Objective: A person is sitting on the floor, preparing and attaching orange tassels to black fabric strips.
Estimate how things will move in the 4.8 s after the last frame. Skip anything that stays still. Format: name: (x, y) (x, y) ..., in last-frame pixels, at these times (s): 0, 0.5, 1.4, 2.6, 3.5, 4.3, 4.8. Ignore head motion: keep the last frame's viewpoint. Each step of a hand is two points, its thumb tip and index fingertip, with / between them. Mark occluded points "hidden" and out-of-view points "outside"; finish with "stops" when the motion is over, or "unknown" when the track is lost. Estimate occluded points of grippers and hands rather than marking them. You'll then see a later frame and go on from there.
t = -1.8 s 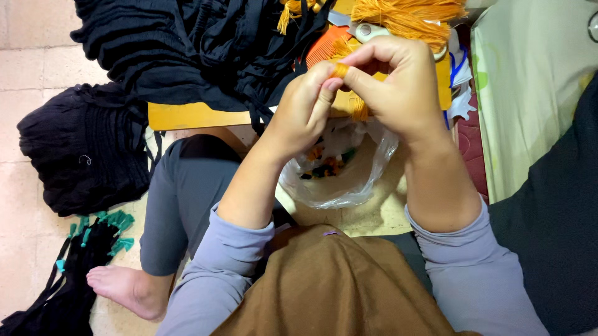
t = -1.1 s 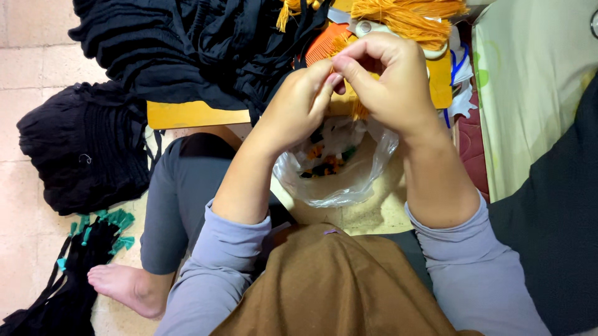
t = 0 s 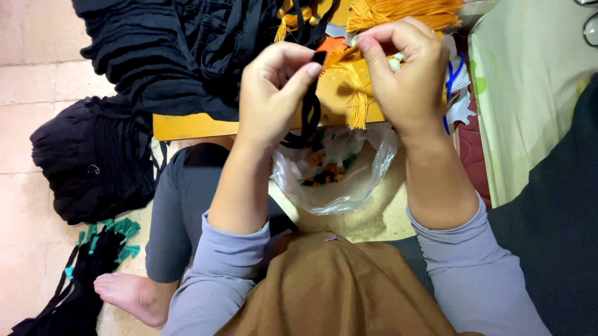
orange thread tassel: (322, 63) (331, 76) (329, 74) (326, 85) (330, 97) (326, 85) (324, 78)
black fabric strap: (312, 103) (312, 95) (316, 109) (303, 100) (307, 141) stops
left hand: (318, 65)/(316, 60) (334, 80)/(328, 85) (325, 82)/(322, 82) (323, 87)/(332, 82) (329, 91)/(328, 104) (332, 90)/(328, 104) (321, 84)/(323, 90)
right hand: (363, 34)/(362, 44) (337, 65)/(335, 72) (337, 80)/(343, 71) (337, 80)/(330, 80) (336, 88)/(336, 90) (336, 86)/(335, 89) (407, 49)/(405, 45)

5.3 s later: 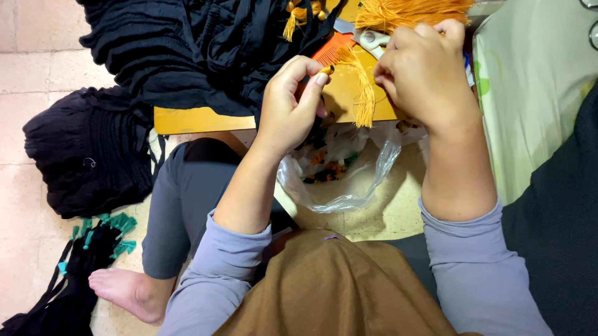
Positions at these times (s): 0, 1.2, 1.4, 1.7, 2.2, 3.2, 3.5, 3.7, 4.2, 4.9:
orange thread tassel: (324, 72) (350, 90) (339, 81) (334, 77) (314, 66) (330, 95) (311, 68) (305, 61) (303, 84) (309, 69)
black fabric strap: (318, 133) (355, 89) (313, 96) (320, 92) (317, 107) (316, 136) (316, 107) (316, 106) (316, 117) (317, 113)
left hand: (322, 75)/(323, 86) (346, 92)/(344, 102) (336, 84)/(336, 91) (329, 81)/(333, 88) (311, 68)/(312, 78) (328, 95)/(326, 105) (307, 70)/(305, 83) (306, 59)/(305, 74) (322, 77)/(315, 88) (314, 61)/(315, 73)
right hand: (378, 72)/(379, 73) (347, 57)/(351, 56) (345, 61)/(348, 60) (338, 84)/(342, 81) (318, 81)/(324, 82) (346, 71)/(336, 73) (330, 81)/(316, 80) (330, 82)/(315, 88) (343, 81)/(330, 78) (331, 76)/(330, 79)

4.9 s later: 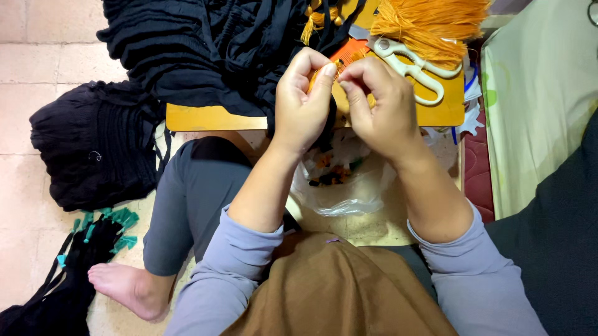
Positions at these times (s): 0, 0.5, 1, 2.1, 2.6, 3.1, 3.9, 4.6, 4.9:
orange thread tassel: (325, 73) (350, 94) (336, 66) (338, 82) (334, 82) (328, 85) (309, 93) (333, 103) (330, 104)
black fabric strap: (330, 117) (327, 131) (330, 130) (327, 121) (330, 115) (330, 115) (327, 123) stops
left hand: (330, 65)/(331, 77) (345, 96)/(342, 102) (332, 64)/(328, 82) (339, 91)/(333, 86) (325, 77)/(330, 84) (322, 73)/(320, 81) (334, 75)/(340, 79) (335, 87)/(327, 96) (331, 89)/(325, 94)

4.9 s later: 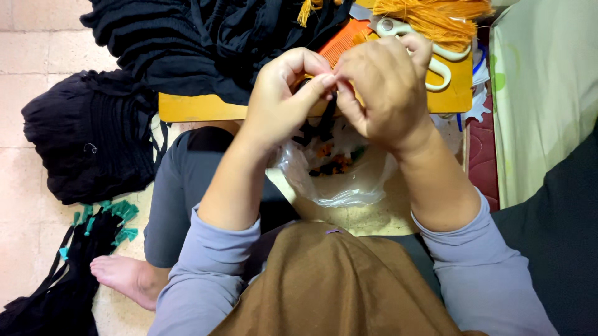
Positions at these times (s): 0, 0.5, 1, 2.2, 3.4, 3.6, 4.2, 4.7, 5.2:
orange thread tassel: (331, 92) (332, 92) (335, 91) (317, 87) (325, 88) (322, 88) (323, 84) (364, 59) (346, 67)
black fabric strap: (328, 114) (329, 116) (328, 118) (326, 115) (325, 118) (326, 117) (325, 110) (330, 92) (329, 120)
left hand: (332, 76)/(326, 82) (328, 79)/(326, 86) (334, 77)/(328, 88) (315, 66)/(309, 75) (324, 76)/(318, 85) (323, 72)/(320, 80) (322, 69)/(316, 78) (258, 48)/(260, 59) (341, 73)/(338, 71)
right hand: (341, 76)/(342, 76) (343, 73)/(334, 75) (356, 66)/(347, 52) (340, 82)/(335, 86) (328, 84)/(329, 78) (339, 75)/(339, 77) (327, 72)/(331, 72) (392, 46)/(386, 44) (379, 40)/(370, 41)

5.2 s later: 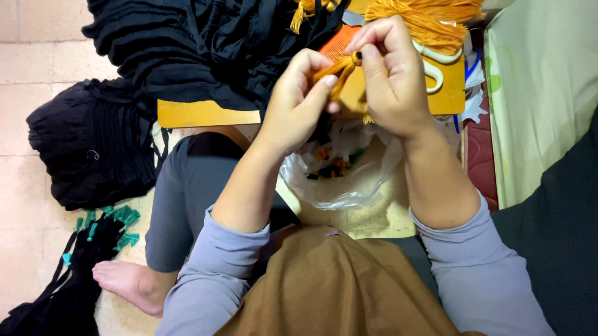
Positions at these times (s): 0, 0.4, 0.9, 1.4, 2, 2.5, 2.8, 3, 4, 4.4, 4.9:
orange thread tassel: (338, 71) (339, 79) (370, 46) (359, 57) (353, 74) (348, 84) (353, 85) (360, 82) (346, 88) (335, 71) (327, 76)
black fabric strap: (323, 123) (315, 93) (320, 83) (325, 106) (325, 103) (325, 103) (325, 103) (325, 104) (324, 113) (326, 104) (325, 104)
left hand: (334, 77)/(331, 75) (320, 87)/(322, 64) (323, 70)/(324, 69) (329, 75)/(329, 71) (326, 79)/(320, 83) (309, 89)/(311, 74) (307, 97)/(313, 74) (329, 76)/(327, 76) (318, 84)/(327, 85) (324, 78)/(322, 79) (322, 75)/(321, 85)
right hand: (370, 44)/(361, 46) (330, 79)/(333, 77) (367, 45)/(361, 47) (331, 75)/(334, 47) (357, 57)/(350, 39) (337, 79)/(316, 70) (337, 70)/(337, 71) (342, 78)/(342, 78) (324, 95)/(317, 70) (343, 71)/(342, 68) (334, 77)/(326, 70)

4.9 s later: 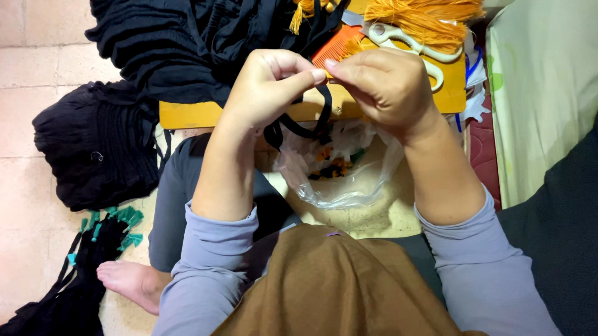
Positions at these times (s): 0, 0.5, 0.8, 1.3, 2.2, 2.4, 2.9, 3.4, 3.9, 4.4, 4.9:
orange thread tassel: (329, 75) (345, 59) (323, 67) (332, 107) (327, 82) (325, 80) (331, 84) (333, 78) (319, 69) (315, 67) hidden
black fabric strap: (327, 103) (322, 51) (325, 111) (320, 132) (342, 80) (345, 77) (350, 82) (348, 78) (350, 68) (349, 69) (329, 104)
left hand: (324, 74)/(323, 84) (324, 74)/(326, 65) (309, 44)/(334, 40) (330, 73)/(344, 87) (328, 77)/(325, 105) (323, 85)/(332, 102) (329, 87)/(330, 104) (329, 80)/(326, 92) (315, 72)/(319, 84) (310, 69)/(313, 83) (344, 97)/(339, 107)
right hand: (335, 75)/(328, 69) (337, 61)/(337, 56) (324, 74)/(318, 78) (330, 72)/(311, 61) (341, 49)/(328, 54) (348, 44)/(334, 51) (335, 86)/(335, 80) (335, 76)/(339, 75) (382, 51)/(380, 39) (400, 84)/(394, 85) (346, 87)/(347, 87)

